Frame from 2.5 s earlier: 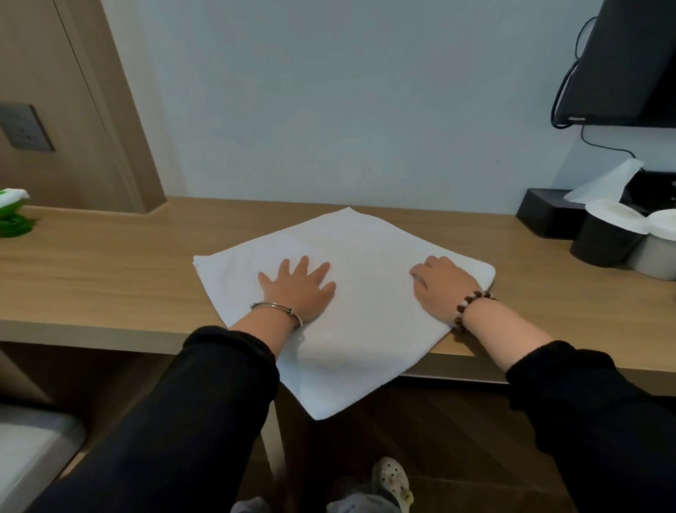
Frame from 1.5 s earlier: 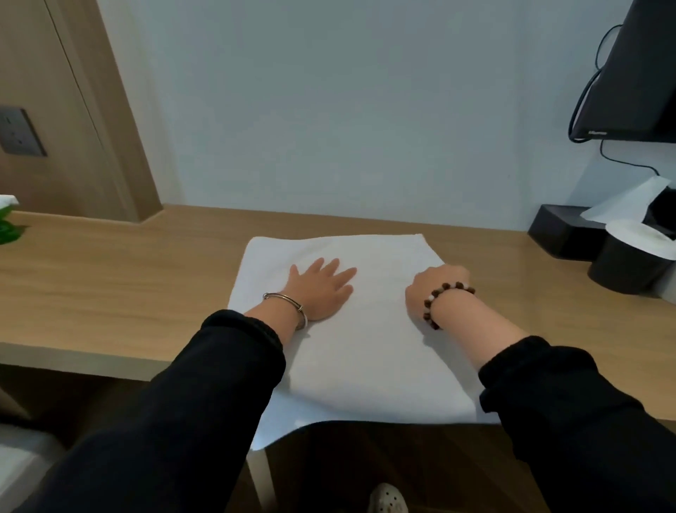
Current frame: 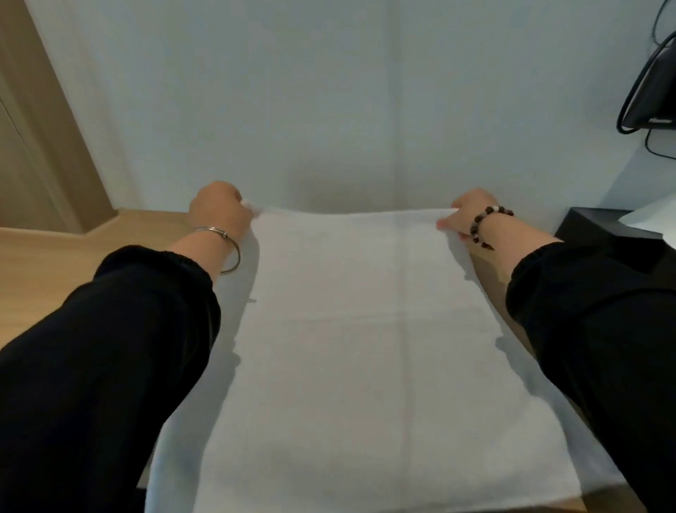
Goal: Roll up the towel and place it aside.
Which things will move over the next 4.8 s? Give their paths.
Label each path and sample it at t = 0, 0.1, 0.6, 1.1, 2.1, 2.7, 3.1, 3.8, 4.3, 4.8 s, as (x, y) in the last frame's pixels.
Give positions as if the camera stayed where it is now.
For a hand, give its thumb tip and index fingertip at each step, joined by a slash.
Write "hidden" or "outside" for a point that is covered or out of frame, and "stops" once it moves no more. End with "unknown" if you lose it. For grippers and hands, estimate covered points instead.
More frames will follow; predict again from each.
small white hand towel: (364, 333) (354, 315) (369, 343) (373, 372) (381, 376) (382, 353) (391, 367) (384, 353) (329, 353) (221, 367)
left hand: (244, 207)/(239, 211) (231, 186)/(230, 187) (176, 278)/(175, 275) (185, 431)/(187, 407) (226, 479)/(222, 449) (239, 403)/(239, 388) (201, 408)/(201, 417) (178, 416)/(197, 415) (302, 374)/(308, 332) (286, 358)/(278, 359)
right hand: (437, 221)/(451, 208) (449, 204)/(454, 204) (528, 262)/(537, 262) (557, 400)/(546, 393) (488, 402)/(456, 352) (413, 388)/(361, 351) (408, 387)/(363, 351) (450, 396)/(389, 363) (450, 409)/(412, 369) (316, 487)/(292, 492)

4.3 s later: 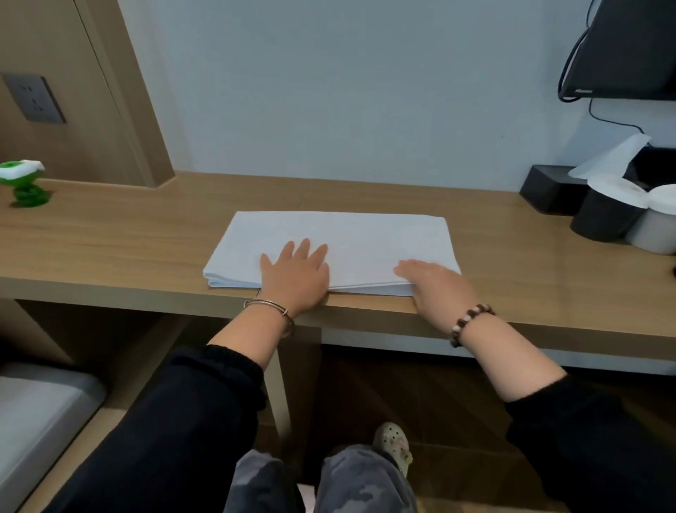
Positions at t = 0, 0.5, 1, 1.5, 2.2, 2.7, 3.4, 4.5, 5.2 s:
small white hand towel: (338, 250) (274, 245) (272, 249) (273, 248) (270, 251) (298, 249) (377, 267) (407, 258) (406, 258)
left hand: (321, 262)/(324, 241) (310, 253)/(304, 259) (329, 260)/(315, 238) (338, 265)/(320, 239) (366, 278)/(351, 247) (284, 251)/(277, 246) (299, 259)/(299, 237) (299, 264)/(303, 268) (280, 257)/(293, 267)
right hand: (414, 280)/(392, 260) (331, 291)/(318, 296) (374, 261)/(363, 258) (358, 238)/(375, 264) (373, 227)/(380, 241) (397, 238)/(399, 212) (405, 245)/(403, 230) (354, 251)/(351, 226) (362, 245)/(364, 225)

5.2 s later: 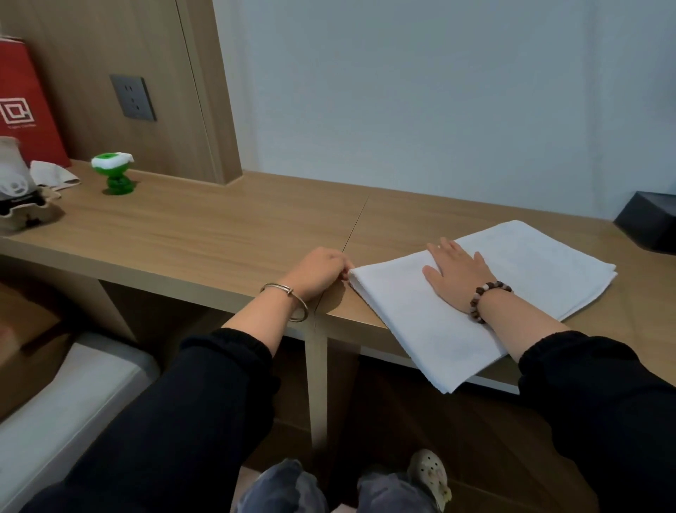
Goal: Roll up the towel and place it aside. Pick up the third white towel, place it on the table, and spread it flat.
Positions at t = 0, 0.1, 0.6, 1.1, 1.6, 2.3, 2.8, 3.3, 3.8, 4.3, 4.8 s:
small white hand towel: (484, 288) (484, 289) (483, 292) (451, 297) (436, 282) (432, 285) (440, 291) (425, 272) (430, 251) (434, 247) (435, 246)
left hand: (342, 269)/(354, 281) (360, 256)/(356, 277) (342, 252)/(346, 251) (390, 270)/(379, 245) (389, 262)/(389, 238) (365, 248)/(360, 235) (388, 249)/(385, 237) (389, 231)/(386, 212) (444, 302)/(441, 288) (445, 306)/(444, 290) (436, 295)/(438, 294)
right hand: (427, 265)/(429, 243) (427, 265)/(429, 242) (414, 262)/(431, 242) (458, 260)/(460, 243) (440, 277)/(446, 258) (451, 242)/(463, 220) (423, 249)/(430, 238) (446, 240)/(453, 224) (499, 299)/(497, 291) (533, 296)/(528, 288) (540, 306)/(538, 301)

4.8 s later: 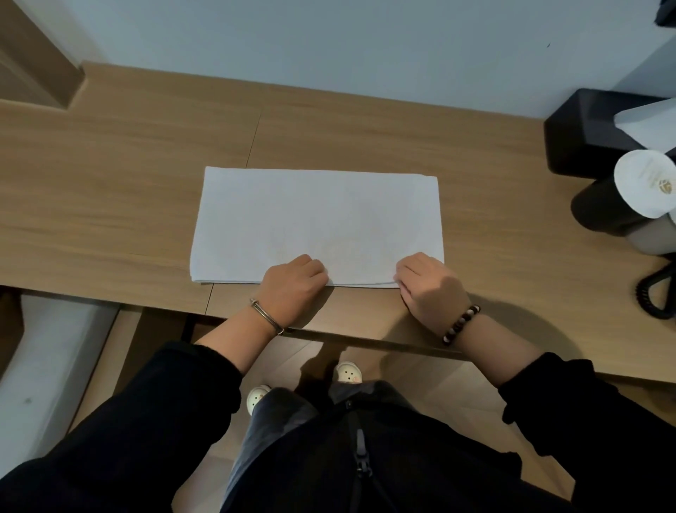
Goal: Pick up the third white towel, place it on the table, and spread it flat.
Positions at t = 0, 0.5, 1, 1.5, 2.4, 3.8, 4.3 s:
small white hand towel: (319, 225) (320, 226) (318, 222) (320, 223) (322, 223) (334, 239) (215, 270)
left hand: (317, 282)/(316, 286) (297, 301)/(310, 289) (283, 256)/(302, 253) (316, 275)/(309, 277) (306, 291)/(307, 289) (271, 197)/(273, 171) (120, 261)/(116, 257)
right hand: (407, 282)/(404, 282) (409, 279)/(407, 279) (438, 242)/(430, 249) (430, 284)/(423, 279) (361, 279)/(367, 282) (348, 198)/(343, 172) (262, 211)/(266, 205)

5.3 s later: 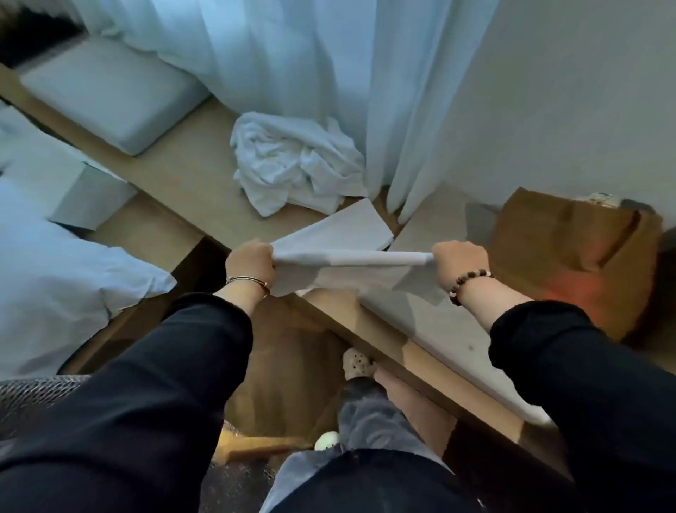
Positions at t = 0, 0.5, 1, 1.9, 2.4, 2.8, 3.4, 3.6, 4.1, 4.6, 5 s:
small white hand towel: (354, 271) (333, 220) (335, 246) (331, 241) (331, 241) (331, 241) (339, 244) (342, 247) (329, 264) stops
left hand: (263, 259)/(266, 258) (257, 241)/(260, 238) (276, 264)/(281, 271) (294, 245)/(287, 231) (313, 251)/(305, 236) (293, 255)/(278, 243) (279, 268)/(282, 265) (278, 267)/(281, 270) (304, 201)/(298, 178) (284, 155)/(281, 125) (296, 179)/(290, 141)
right hand: (447, 258)/(442, 262) (389, 192)/(396, 195) (369, 207)/(378, 219) (357, 212)/(360, 200) (333, 237)/(328, 222) (356, 225)/(358, 209) (323, 247)/(324, 226) (322, 247)/(325, 225) (326, 187)/(330, 167) (314, 152)/(335, 126) (308, 185)/(330, 157)

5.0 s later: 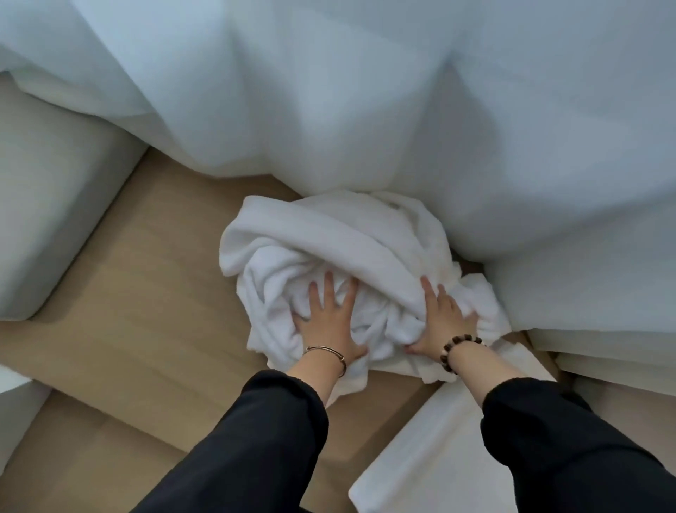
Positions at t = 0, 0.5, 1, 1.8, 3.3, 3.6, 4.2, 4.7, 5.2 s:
large crumpled white towel: (354, 277) (352, 278) (396, 224) hidden hidden hidden hidden hidden hidden
left hand: (371, 339)/(350, 271) (344, 306)/(341, 256) (446, 260)/(411, 115) unknown
right hand: (397, 346)/(425, 274) (423, 303)/(429, 270) (546, 251)/(556, 162) unknown

